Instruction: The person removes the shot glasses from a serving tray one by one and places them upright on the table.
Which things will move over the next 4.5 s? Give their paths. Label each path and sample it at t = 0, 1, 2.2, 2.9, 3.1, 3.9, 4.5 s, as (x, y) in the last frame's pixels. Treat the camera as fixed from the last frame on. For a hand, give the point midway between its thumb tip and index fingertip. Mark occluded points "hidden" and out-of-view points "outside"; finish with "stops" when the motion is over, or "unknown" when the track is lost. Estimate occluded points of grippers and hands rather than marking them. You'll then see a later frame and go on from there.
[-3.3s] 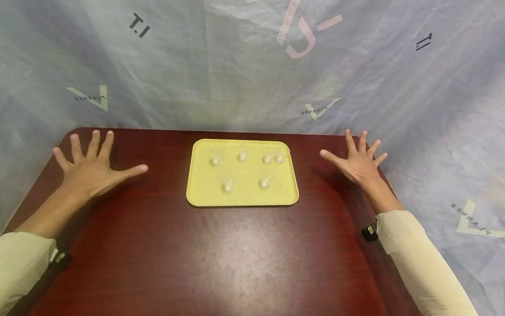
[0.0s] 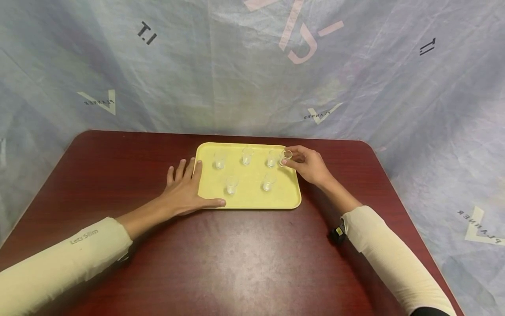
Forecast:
clear shot glass: (285, 159) (294, 151) (315, 143) (321, 141) stops
right hand: (284, 156) (296, 146) (317, 137) (322, 136) (321, 138) (324, 143) (324, 150)

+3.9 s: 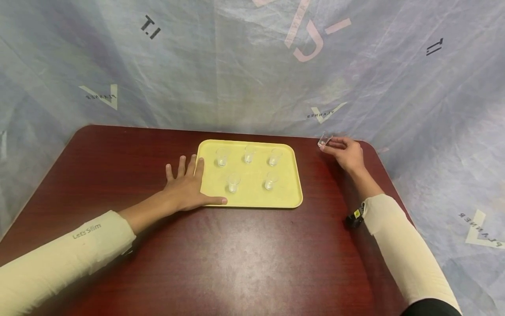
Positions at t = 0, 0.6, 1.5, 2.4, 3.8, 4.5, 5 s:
clear shot glass: (270, 183) (270, 183) (270, 183) (271, 180) (293, 170) (317, 161) (328, 158)
right hand: (327, 143) (327, 149) (291, 162) (270, 181) (292, 168) (318, 156) (330, 154)

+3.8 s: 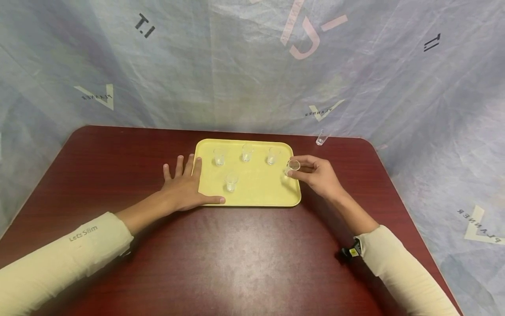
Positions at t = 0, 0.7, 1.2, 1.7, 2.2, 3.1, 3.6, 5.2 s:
clear shot glass: (291, 169) (316, 160) (327, 157) (332, 152) (337, 146) (337, 141) stops
right hand: (290, 167) (316, 155) (328, 152) (335, 148) (339, 142) (339, 136) (340, 138) (315, 148)

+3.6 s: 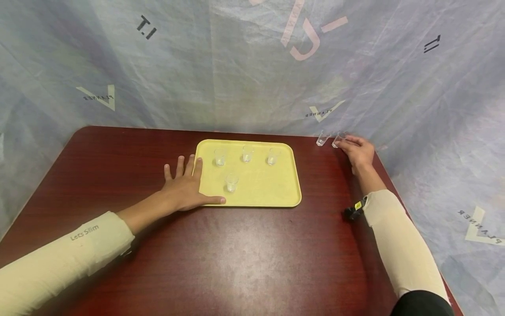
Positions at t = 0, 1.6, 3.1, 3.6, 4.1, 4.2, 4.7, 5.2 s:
clear shot glass: (271, 157) (271, 157) (273, 156) (274, 158) (280, 159) (282, 159) (296, 157) (310, 154)
right hand: (341, 139) (315, 149) (273, 154) (274, 155) (281, 156) (283, 155) (298, 154) (314, 150)

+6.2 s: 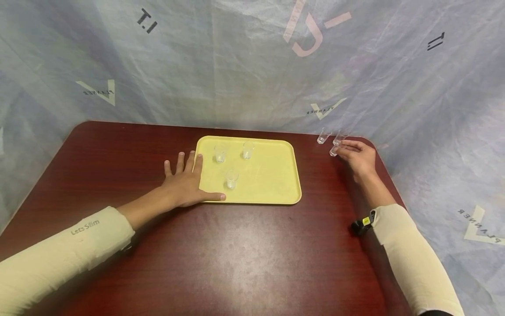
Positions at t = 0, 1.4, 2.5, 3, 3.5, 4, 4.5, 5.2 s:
clear shot glass: (337, 149) (354, 142) stops
clear shot glass: (247, 151) (247, 151) (247, 151) (247, 151) (247, 151) (248, 150) (252, 153) (271, 159)
right hand: (339, 145) (356, 144) (305, 146) (276, 148) (253, 149) (245, 148) (250, 151) (269, 156)

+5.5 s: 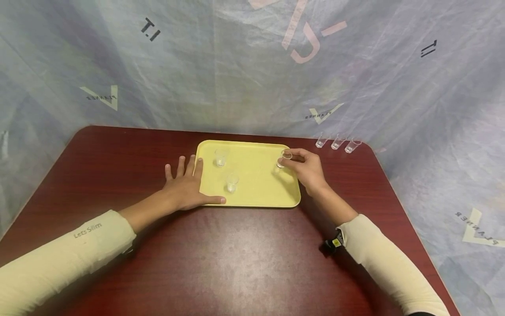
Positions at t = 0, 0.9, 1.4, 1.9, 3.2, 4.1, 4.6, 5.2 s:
clear shot glass: (284, 160) (313, 156) (322, 153) stops
right hand: (282, 156) (313, 150) (322, 148) (325, 149) (303, 164) (254, 176) (239, 180) (229, 183)

